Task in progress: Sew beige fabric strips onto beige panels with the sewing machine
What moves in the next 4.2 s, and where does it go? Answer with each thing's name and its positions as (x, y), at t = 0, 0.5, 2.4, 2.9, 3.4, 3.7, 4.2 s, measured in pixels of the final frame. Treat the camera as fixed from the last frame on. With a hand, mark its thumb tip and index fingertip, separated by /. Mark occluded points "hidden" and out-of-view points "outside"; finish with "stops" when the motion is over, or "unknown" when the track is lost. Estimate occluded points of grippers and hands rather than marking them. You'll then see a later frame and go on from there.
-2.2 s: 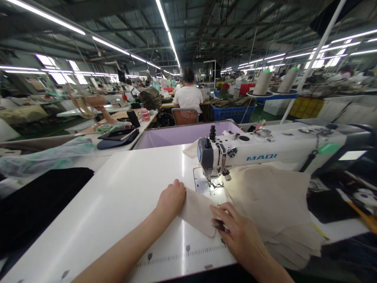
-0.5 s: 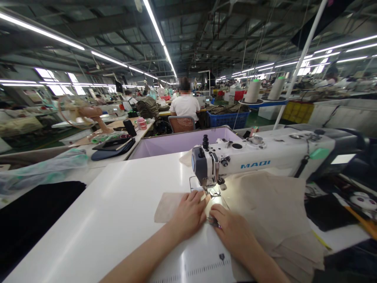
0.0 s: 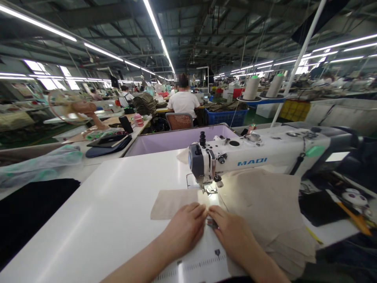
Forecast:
beige fabric piece: (178, 204) (179, 187) (187, 194) (181, 165) stops
beige fabric piece: hidden hidden hidden hidden (213, 228) (182, 253) (179, 241)
small dark thread snips: (212, 223) (210, 207) (247, 221) (238, 241) (227, 265) outside (221, 259)
left hand: (205, 225)/(213, 217) (200, 200)/(205, 198) (194, 216)/(195, 202) (196, 198)/(193, 197) (198, 233)/(209, 233) (142, 264)/(173, 246) (153, 272)/(163, 275)
right hand: (218, 223)/(207, 217) (212, 208)/(204, 207) (242, 225)/(236, 218) unknown

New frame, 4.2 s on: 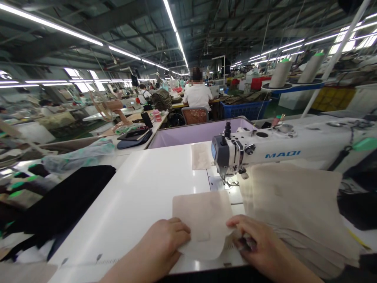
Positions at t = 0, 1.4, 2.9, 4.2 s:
beige fabric piece: (203, 222) (207, 215) (209, 212) (210, 208)
small dark thread snips: (244, 243) (246, 218) (241, 215) (237, 216)
left hand: (182, 244)/(191, 248) (179, 209)/(176, 197) (182, 207)/(186, 202) (184, 197)/(192, 194)
right hand: (242, 244)/(233, 243) (232, 215)/(232, 217) (232, 210)/(234, 224) (244, 218)/(231, 213)

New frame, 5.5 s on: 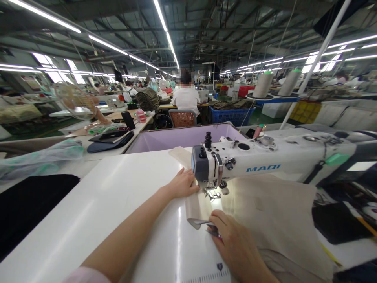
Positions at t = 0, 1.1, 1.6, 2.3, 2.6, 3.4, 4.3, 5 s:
beige fabric piece: (197, 200) (191, 175) (190, 173) (188, 173) (189, 175) (175, 228) (178, 219) (177, 213)
small dark thread snips: (213, 230) (211, 211) (213, 217) (215, 219) (216, 219) (214, 225) stops
left hand: (199, 187)/(200, 183) (203, 207)/(208, 208) (202, 205)/(209, 200) (201, 205)/(208, 197) (200, 204)/(208, 197) (199, 217)/(206, 215) (201, 214)/(210, 207) (205, 231)/(216, 223)
right hand: (214, 230)/(209, 228) (217, 216)/(208, 212) (219, 219)/(209, 216) (219, 221)/(210, 216) (219, 220)/(210, 217) (216, 226)/(207, 217) (215, 227)/(208, 222) (219, 229)/(208, 220)

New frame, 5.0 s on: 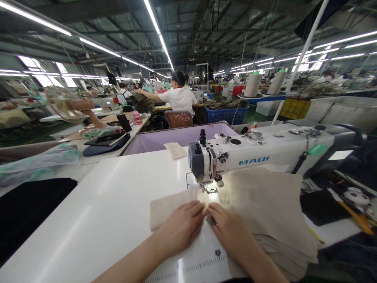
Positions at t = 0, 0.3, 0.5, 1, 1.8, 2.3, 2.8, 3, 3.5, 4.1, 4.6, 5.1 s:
beige fabric piece: (176, 208) (176, 195) (175, 190) (174, 200) (172, 218) (176, 209) (177, 207) (176, 206) (177, 205) (178, 194) (177, 186) (177, 186)
small dark thread snips: (210, 219) (208, 206) (209, 205) (211, 217) (206, 239) (211, 222) (210, 220) (210, 219) (210, 217) (210, 214) (210, 210) (211, 211)
left hand: (203, 223)/(213, 215) (201, 205)/(207, 203) (199, 199)/(205, 196) unknown
right hand: (216, 221)/(206, 213) (211, 207)/(205, 202) (210, 207)/(205, 203) (212, 217)/(205, 209) (210, 237)/(202, 232) (216, 224)/(207, 218) (214, 222)/(206, 217) (215, 223)/(206, 218) (216, 221)/(206, 216) (212, 214)/(204, 209) stops

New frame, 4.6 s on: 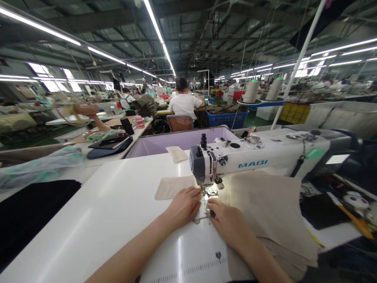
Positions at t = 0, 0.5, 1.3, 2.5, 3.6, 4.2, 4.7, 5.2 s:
beige fabric piece: (179, 188) (179, 188) (202, 229) (197, 226) (199, 241) (167, 162) stops
beige fabric piece: hidden hidden hidden hidden hidden hidden (207, 241) (187, 244)
small dark thread snips: (211, 213) (212, 214) (211, 210) (244, 225) (241, 221) (236, 226) (247, 263) (220, 249)
left hand: (200, 203)/(206, 199) (200, 202)/(206, 198) (205, 212)/(210, 210) (203, 279)/(205, 234) (205, 233)/(205, 206) (200, 205)/(208, 198) (186, 260)/(204, 245) outside/(179, 282)
right hand: (212, 214)/(205, 210) (213, 215)/(205, 210) (214, 213)/(209, 210) (236, 226)/(236, 224) (234, 219)/(237, 226) (230, 225)/(228, 230) (223, 267)/(238, 268) (218, 246)/(206, 250)

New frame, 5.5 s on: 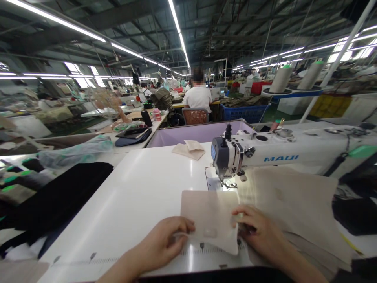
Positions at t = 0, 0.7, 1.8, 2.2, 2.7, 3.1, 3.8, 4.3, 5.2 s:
beige fabric piece: (210, 219) (206, 213) (209, 221) (209, 221) (209, 221) (208, 219) (207, 219) (211, 197) (213, 187)
small dark thread snips: (248, 228) (238, 219) (244, 225) (243, 224) (244, 224) (245, 220) (240, 218) (229, 215) (228, 209)
left hand: (181, 239)/(187, 238) (182, 210)/(182, 213) (177, 219)/(177, 207) (177, 219)/(179, 211) (177, 218)/(183, 215) (179, 217)/(186, 208) (180, 217)/(187, 208) (209, 188)/(208, 178) (217, 179)/(218, 174)
right hand: (239, 229)/(233, 231) (227, 218)/(227, 224) (229, 224)/(231, 226) (228, 222)/(230, 226) (229, 222)/(230, 226) (230, 214)/(229, 220) (231, 213)/(230, 221) (236, 216)/(225, 210) (230, 211)/(224, 206)

